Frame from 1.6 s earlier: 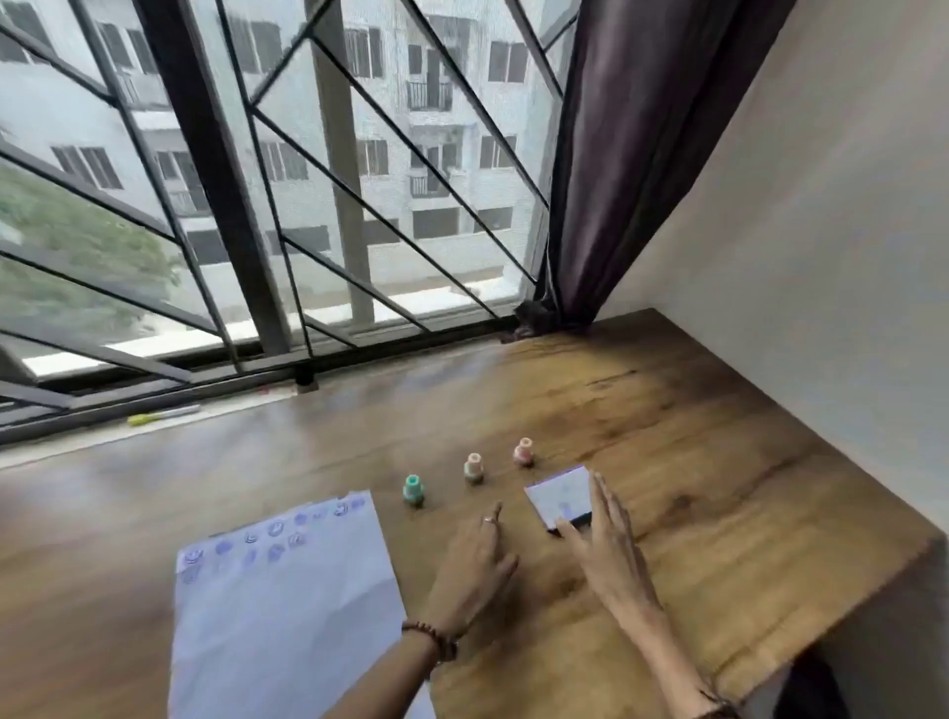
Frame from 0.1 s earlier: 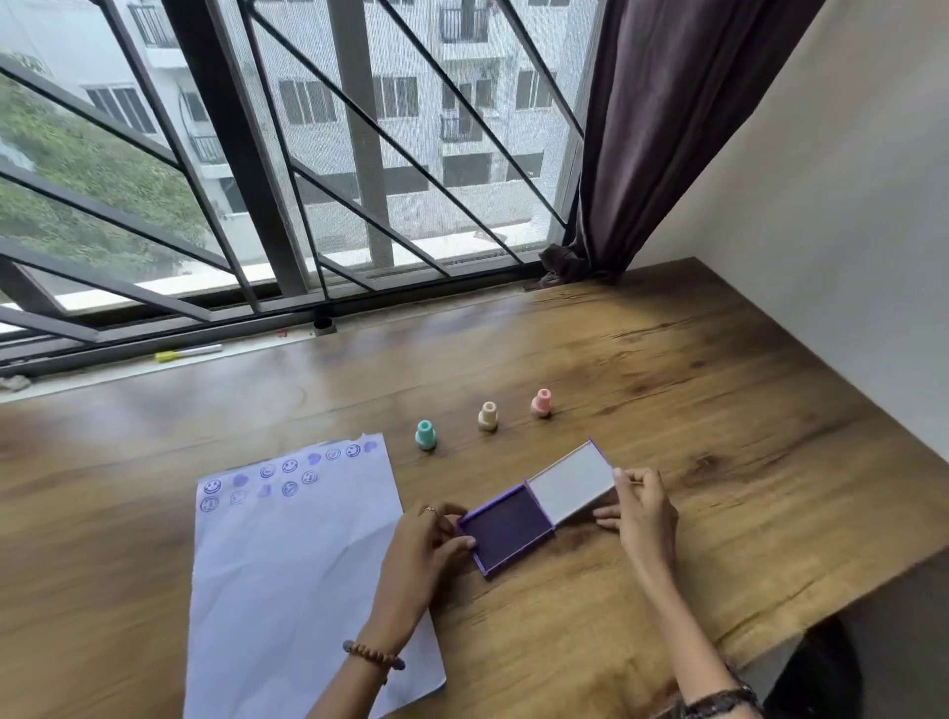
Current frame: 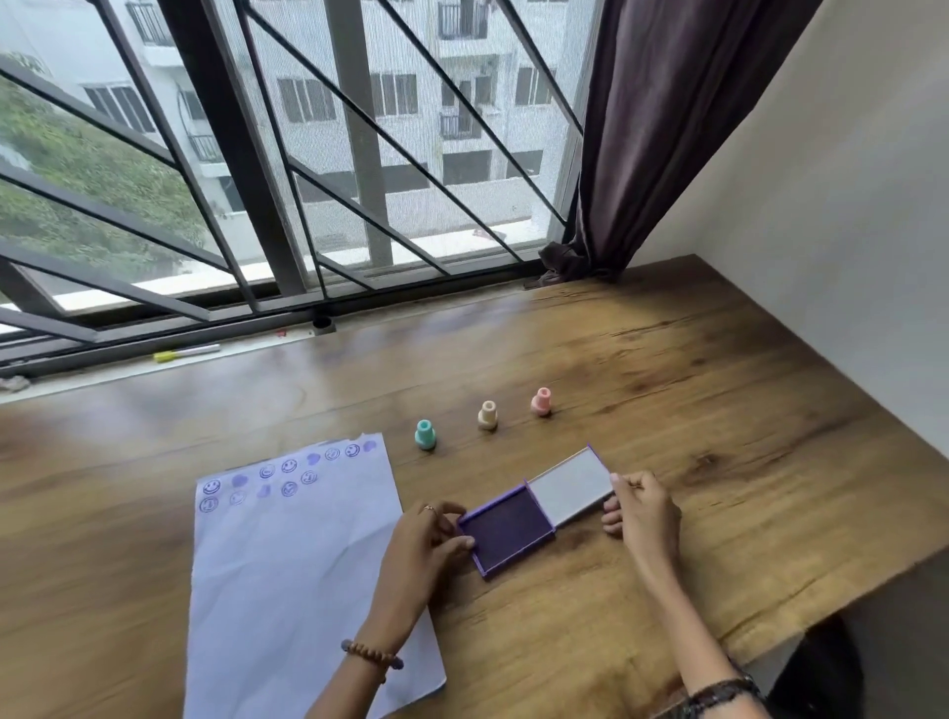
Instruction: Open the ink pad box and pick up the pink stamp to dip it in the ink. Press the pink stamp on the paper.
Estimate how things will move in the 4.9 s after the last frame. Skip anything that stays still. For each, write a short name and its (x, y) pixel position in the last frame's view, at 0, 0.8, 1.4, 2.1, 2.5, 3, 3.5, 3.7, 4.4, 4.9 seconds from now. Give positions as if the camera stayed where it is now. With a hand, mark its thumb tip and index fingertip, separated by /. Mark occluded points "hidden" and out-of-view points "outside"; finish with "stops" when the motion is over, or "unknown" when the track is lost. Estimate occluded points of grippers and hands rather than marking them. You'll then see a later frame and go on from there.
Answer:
pink stamp: (543, 400) (542, 398) (541, 457) (530, 509) (514, 538) (491, 550) (485, 544) (475, 528) (314, 466) (293, 471)
pink stamp cap with yellow smiley: hidden hidden (524, 466) (438, 515) stops
left hand: (473, 536)/(472, 511) (538, 425)/(550, 417) (524, 460)/(536, 459) (453, 509)/(441, 475) (489, 571)/(460, 496) (495, 566)/(472, 503) (489, 573)/(467, 496) (438, 570)/(411, 504) (245, 621)/(213, 512) (260, 603)/(219, 507)
right hand: (617, 478)/(614, 490) (542, 419)/(544, 387) (537, 456)/(535, 473) (544, 512)/(529, 506) (509, 541)/(510, 533) (501, 591)/(490, 570) (490, 525)/(487, 535) (484, 531)/(485, 538) (324, 470)/(321, 467) (332, 458)/(308, 470)

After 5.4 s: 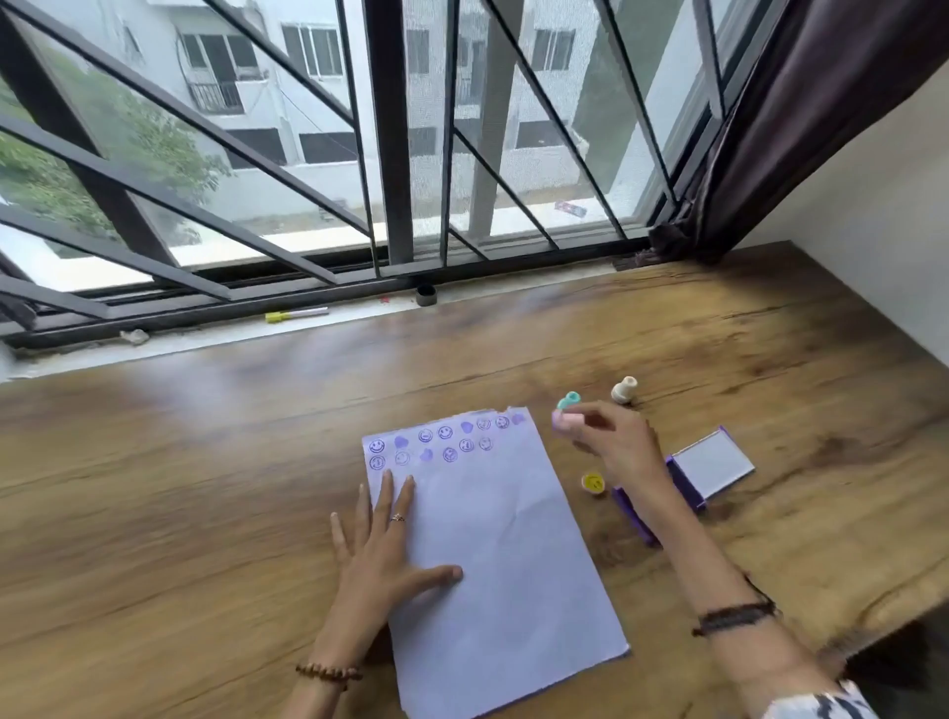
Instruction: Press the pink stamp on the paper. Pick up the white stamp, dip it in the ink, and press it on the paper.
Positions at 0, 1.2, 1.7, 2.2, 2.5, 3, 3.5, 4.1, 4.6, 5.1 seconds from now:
pink stamp: (566, 421) (687, 450) (688, 417) (692, 379) (683, 372) stops
white stamp: (624, 390) (624, 390) (624, 390) (624, 390) (624, 390) (624, 390) (656, 413) (681, 477) (723, 484) (684, 503)
pink stamp cap with yellow smiley: (593, 483) (639, 457) (657, 431) hidden hidden hidden hidden hidden hidden hidden
white stamp cap with red heart on yellow: hidden hidden hidden hidden hidden hidden (630, 419) (641, 480) (611, 508) (611, 508)
left hand: (471, 581)/(394, 463) (665, 464)/(656, 443) (683, 439)/(668, 421) (686, 416)/(697, 390) (691, 407)/(683, 371) (630, 413)/(624, 386) (649, 416)/(649, 407) (663, 486)/(658, 476) (672, 517)/(622, 453) (667, 540)/(623, 480)
right hand: (555, 421)/(556, 414) (682, 463)/(699, 447) (691, 427)/(675, 416) (683, 389)/(685, 376) (676, 377)/(678, 371) (643, 406)/(637, 383) (654, 417)/(652, 411) (688, 455)/(691, 481) (714, 482)/(718, 479) (678, 514)/(678, 505)

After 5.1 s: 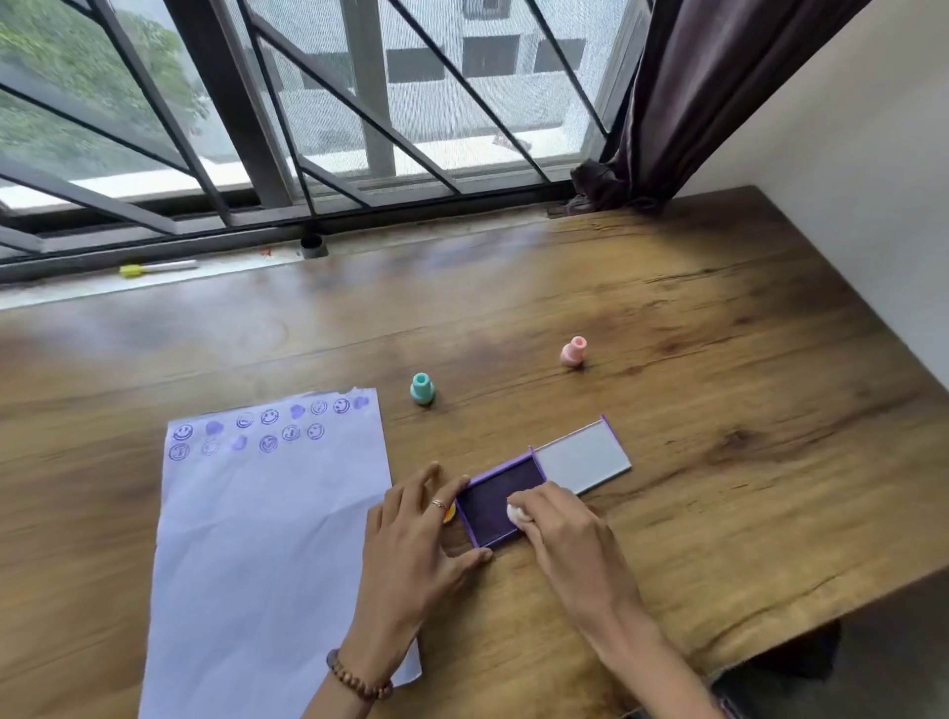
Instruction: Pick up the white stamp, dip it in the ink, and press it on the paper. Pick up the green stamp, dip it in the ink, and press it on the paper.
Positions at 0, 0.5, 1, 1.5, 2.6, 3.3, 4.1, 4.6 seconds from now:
white stamp: (519, 511) (517, 504) (349, 460) (324, 427) (443, 469) (474, 488) (462, 454) (509, 368)
white stamp cap with red heart on yellow: (449, 513) (449, 513) (449, 513) (449, 513) (449, 513) (445, 486) (446, 458) hidden
left hand: (493, 553)/(465, 479) (495, 547)/(469, 473) (292, 535)/(263, 454) (257, 525)/(242, 463) (413, 521)/(419, 469) (444, 502)/(454, 484) (450, 463)/(462, 450) (500, 402)/(508, 371)
right hand: (511, 523)/(507, 515) (519, 493)/(511, 489) (339, 464)/(344, 457) (329, 426)/(322, 423) (462, 495)/(459, 467) (474, 506)/(473, 478) (462, 475)/(470, 442) (501, 375)/(503, 366)

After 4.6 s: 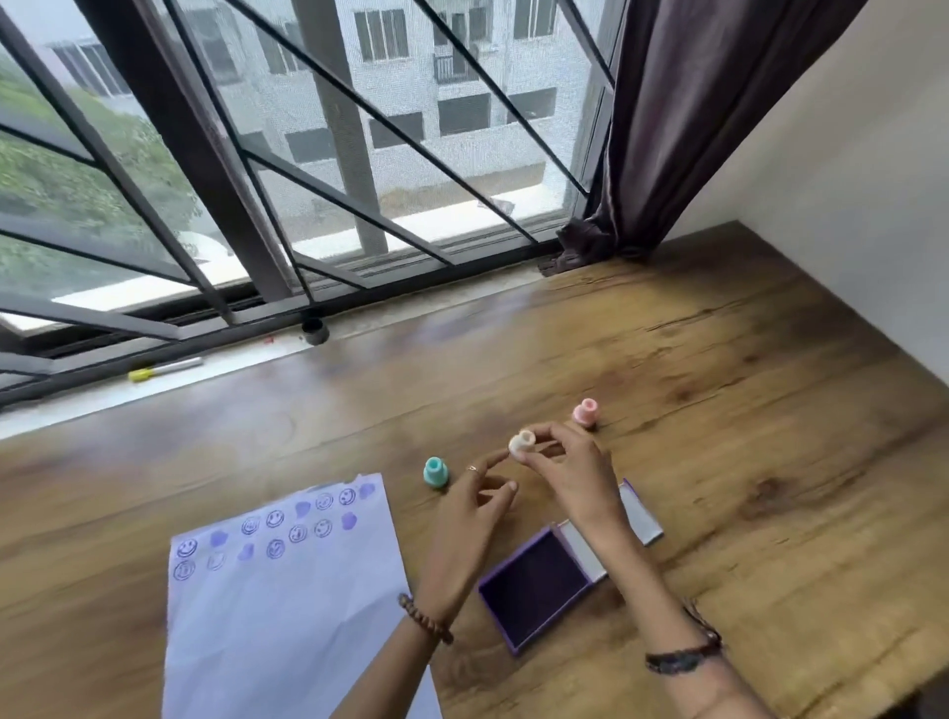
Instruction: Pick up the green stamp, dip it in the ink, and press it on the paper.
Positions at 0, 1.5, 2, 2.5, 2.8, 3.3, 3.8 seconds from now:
green stamp: (436, 471) (502, 514) (605, 558) (582, 578) (567, 577) (556, 562) (371, 514)
green stamp cap with yellow smiley: hidden (471, 520) (463, 564) stops
left hand: (517, 482)/(521, 448) (481, 541)/(475, 512) (488, 581)/(475, 530) (526, 650)/(494, 555) (524, 648)/(497, 559) (528, 658)/(499, 559) (329, 618)/(299, 544)
right hand: (514, 452)/(515, 442) (511, 501)/(488, 529) (602, 564)/(599, 555) (578, 594)/(564, 572) (562, 598)/(558, 576) (544, 557)/(567, 545) (362, 520)/(366, 508)

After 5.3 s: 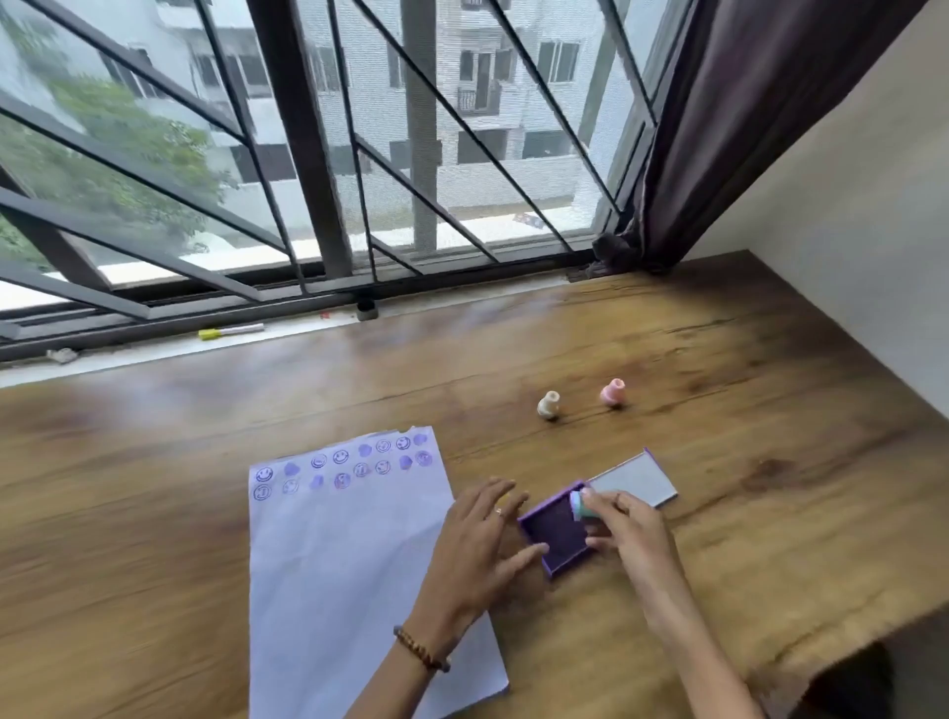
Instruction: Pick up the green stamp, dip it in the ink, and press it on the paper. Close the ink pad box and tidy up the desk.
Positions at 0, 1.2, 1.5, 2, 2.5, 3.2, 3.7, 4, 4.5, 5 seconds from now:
green stamp: (583, 506) (568, 514) (434, 574) (266, 526) (244, 526) (502, 518) (593, 525) (574, 504) (562, 483) (525, 440)
green stamp cap with yellow smiley: (508, 506) (508, 506) (508, 506) (508, 506) (508, 506) (508, 506) (506, 509) (541, 500) (539, 481) (515, 455)
left hand: (552, 540)/(528, 492) (532, 576)/(485, 495) (312, 604)/(304, 564) (269, 625)/(263, 575) (269, 630)/(264, 570) (365, 553)/(367, 524) (513, 515)/(515, 518) (539, 505)/(548, 494) (542, 483)/(553, 467) (517, 457)/(518, 443)
right hand: (581, 495)/(581, 510) (566, 514)/(558, 511) (437, 572)/(426, 566) (261, 540)/(278, 533) (257, 514)/(257, 521) (515, 528)/(509, 515) (593, 531)/(588, 515) (571, 519)/(569, 495) (561, 491)/(557, 468) (523, 466)/(528, 439)

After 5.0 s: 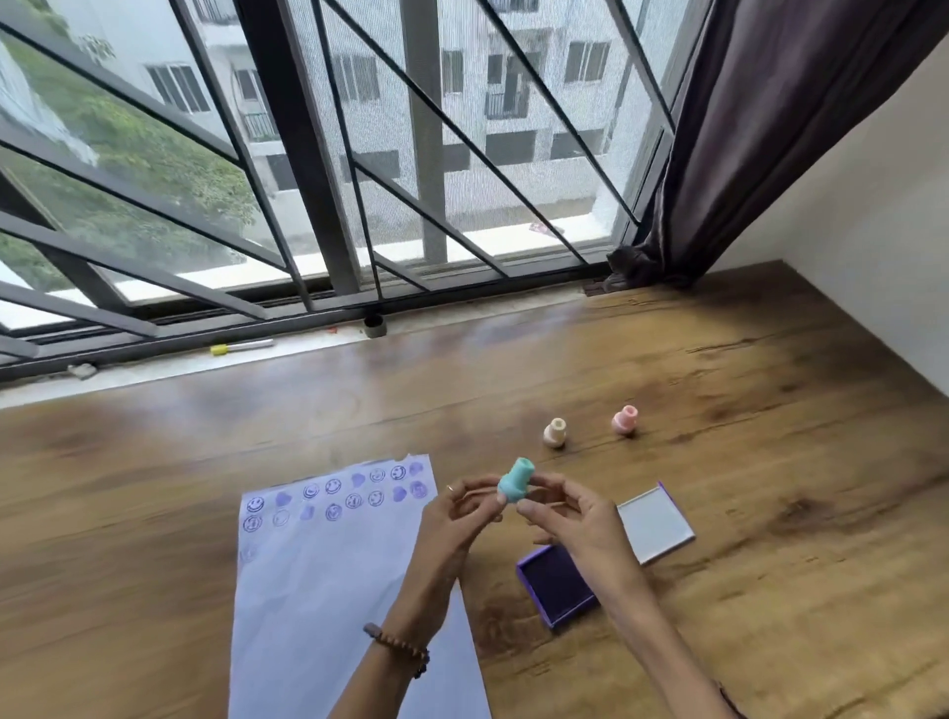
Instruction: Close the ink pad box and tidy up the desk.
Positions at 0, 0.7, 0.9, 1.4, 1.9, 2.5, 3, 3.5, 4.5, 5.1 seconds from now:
purple ink pad box with white lid: (608, 549) (608, 549) (608, 549) (613, 552) (583, 582) (583, 586) (581, 589) (580, 581) (572, 573) (581, 578)
green stamp: (516, 479) (475, 449) stops
left hand: (507, 497)/(510, 481) (479, 471)/(456, 453) (516, 556)/(491, 508) (555, 622)/(535, 552) (531, 600)/(535, 555) (525, 596)/(533, 555) (523, 594)/(532, 553) (522, 594)/(529, 551) (526, 596)/(528, 546) (520, 607)/(523, 540)
right hand: (513, 509)/(519, 478) (504, 457)/(502, 443) (612, 497)/(609, 493) (678, 539)/(693, 522) (583, 656)/(571, 636) (560, 629)/(588, 589) (554, 640)/(584, 591) (554, 629)/(583, 577) (551, 627)/(595, 557) (562, 635)/(601, 565)

